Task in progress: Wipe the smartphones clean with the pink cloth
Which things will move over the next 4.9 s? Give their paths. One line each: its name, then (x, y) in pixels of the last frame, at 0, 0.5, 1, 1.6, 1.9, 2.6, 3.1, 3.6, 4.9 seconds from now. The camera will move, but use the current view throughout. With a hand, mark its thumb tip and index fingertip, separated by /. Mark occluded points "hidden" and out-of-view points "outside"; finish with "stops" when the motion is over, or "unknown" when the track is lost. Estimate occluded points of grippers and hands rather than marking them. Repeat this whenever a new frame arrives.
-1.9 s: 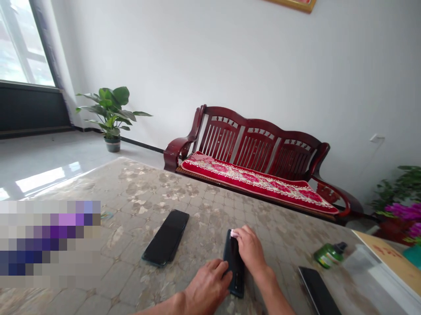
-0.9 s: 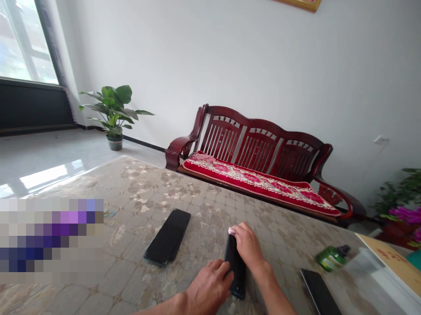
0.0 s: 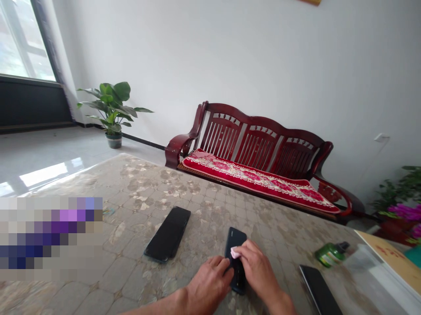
small pink cloth: (235, 252) (237, 249) (226, 233) (234, 232) (226, 246) (232, 237) (240, 235) (238, 246) (225, 238)
right hand: (242, 252)/(232, 254) (245, 249)/(235, 249) (233, 231)/(226, 236) (238, 232)/(231, 238) (234, 244)/(225, 247) (239, 239)/(231, 243) (245, 237)/(237, 239) (244, 246)/(234, 246) (232, 237)/(223, 241)

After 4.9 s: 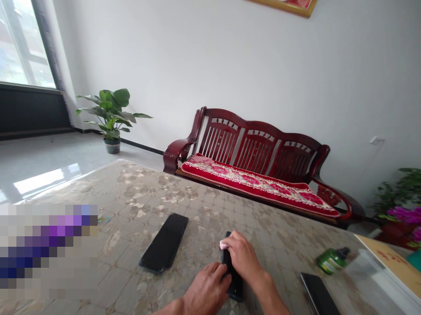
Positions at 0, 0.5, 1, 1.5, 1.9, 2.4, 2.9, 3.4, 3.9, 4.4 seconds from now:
small pink cloth: (224, 245) (230, 243) (234, 246) (242, 245) (241, 241) (235, 236) (228, 235) (227, 234) (226, 240) (225, 242)
right hand: (231, 244)/(222, 248) (236, 245)/(227, 247) (241, 249)/(231, 248) (246, 247)/(239, 248) (247, 244)/(238, 244) (242, 240)/(232, 240) (234, 236)/(225, 238) (232, 236)/(224, 238) (232, 242)/(223, 245) (231, 243)/(222, 248)

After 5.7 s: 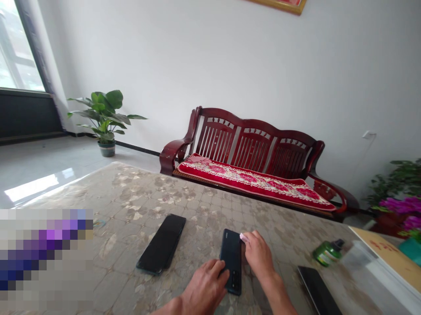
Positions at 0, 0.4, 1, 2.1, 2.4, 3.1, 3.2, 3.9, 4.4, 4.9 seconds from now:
small pink cloth: (243, 237) (234, 251) (231, 245) (223, 252) (225, 251) (229, 248) (233, 243) (230, 249) stops
right hand: (247, 238)/(241, 240) (242, 251)/(232, 253) (237, 247)/(228, 250) (231, 251)/(222, 255) (232, 251)/(222, 255) (237, 249)/(228, 251) (241, 246)/(232, 247) (238, 250)/(228, 254) (237, 250)/(227, 252) (238, 249)/(228, 251)

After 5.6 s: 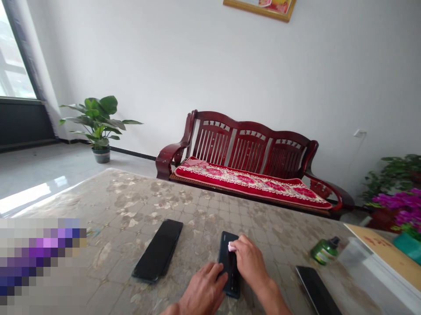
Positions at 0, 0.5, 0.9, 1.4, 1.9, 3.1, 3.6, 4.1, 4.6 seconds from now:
dark blue smartphone: (228, 263) (229, 263) (228, 263) (229, 263) (229, 263) (230, 262) (228, 263) (227, 262) (223, 256)
small pink cloth: (232, 247) (227, 244) (228, 248) (233, 246) (233, 246) (228, 251) (231, 254) (241, 256) (246, 246)
left hand: (222, 293)/(226, 284) (221, 292)/(226, 285) (221, 293)/(226, 284) (220, 293)/(227, 282) (221, 294)/(227, 282) (221, 291)/(227, 285) (211, 270)/(225, 245) (218, 264)/(239, 255) (215, 270)/(214, 247)
right hand: (238, 248)/(228, 250) (234, 245)/(225, 247) (237, 248)/(226, 250) (240, 247)/(230, 248) (241, 248)/(230, 249) (230, 252)/(225, 254) (232, 255)/(229, 259) (244, 260)/(239, 258) (248, 249)/(242, 242)

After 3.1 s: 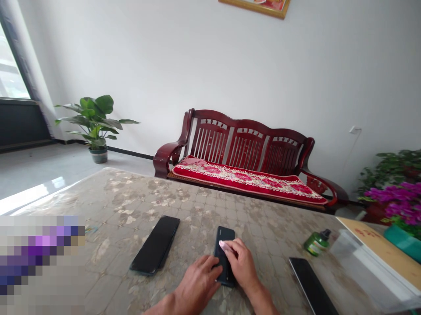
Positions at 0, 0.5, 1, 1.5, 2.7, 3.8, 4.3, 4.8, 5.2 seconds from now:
dark blue smartphone: (225, 255) (224, 256) (223, 256) (219, 250) (214, 255) (215, 259) (214, 259) (213, 258) (218, 259)
small pink cloth: (224, 245) (226, 247) (235, 250) (240, 240) (223, 255) (224, 246) (221, 249) (222, 256) (239, 240)
left hand: (216, 283)/(222, 277) (206, 264)/(220, 240) (214, 258)/(234, 249) (211, 263)/(210, 241) (208, 270)/(212, 245) (215, 279)/(216, 248) (214, 280)/(215, 248) (199, 269)/(205, 250) (201, 271)/(206, 250)
right hand: (225, 245)/(220, 248) (227, 248)/(224, 252) (238, 253)/(234, 251) (242, 242)/(238, 236) (232, 257)/(221, 259) (233, 248)/(223, 249) (230, 252)/(220, 253) (228, 256)/(219, 257) (244, 242)/(238, 239)

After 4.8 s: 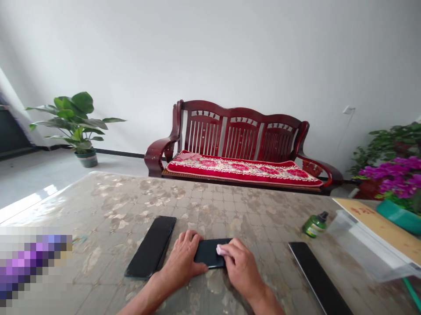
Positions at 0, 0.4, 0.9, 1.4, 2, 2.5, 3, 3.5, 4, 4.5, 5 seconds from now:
dark blue smartphone: (212, 253) (217, 253) (216, 250) (215, 246) (215, 245) (216, 246) (215, 248) (215, 247) (215, 246) (220, 243) (216, 243)
small pink cloth: (221, 250) (238, 232) (220, 242) (212, 245) (206, 246) (212, 245) (229, 239) (236, 236) (223, 239) (244, 233) (242, 237)
left hand: (200, 265)/(204, 245) (201, 266)/(205, 246) (206, 255)/(207, 249) (203, 253)/(205, 240) (202, 253)/(204, 233) (203, 253)/(205, 231) (204, 254)/(205, 231) (203, 253)/(204, 231) (203, 251)/(206, 232) (206, 249)/(210, 247) (225, 244)/(227, 240)
right hand: (227, 249)/(219, 252) (242, 234)/(236, 231) (230, 247)/(219, 241) (221, 250)/(211, 245) (214, 251)/(205, 248) (219, 249)/(210, 249) (235, 245)/(225, 243) (241, 242)/(231, 241) (228, 245)/(220, 245) (247, 233)/(241, 232) (243, 235)/(237, 237)

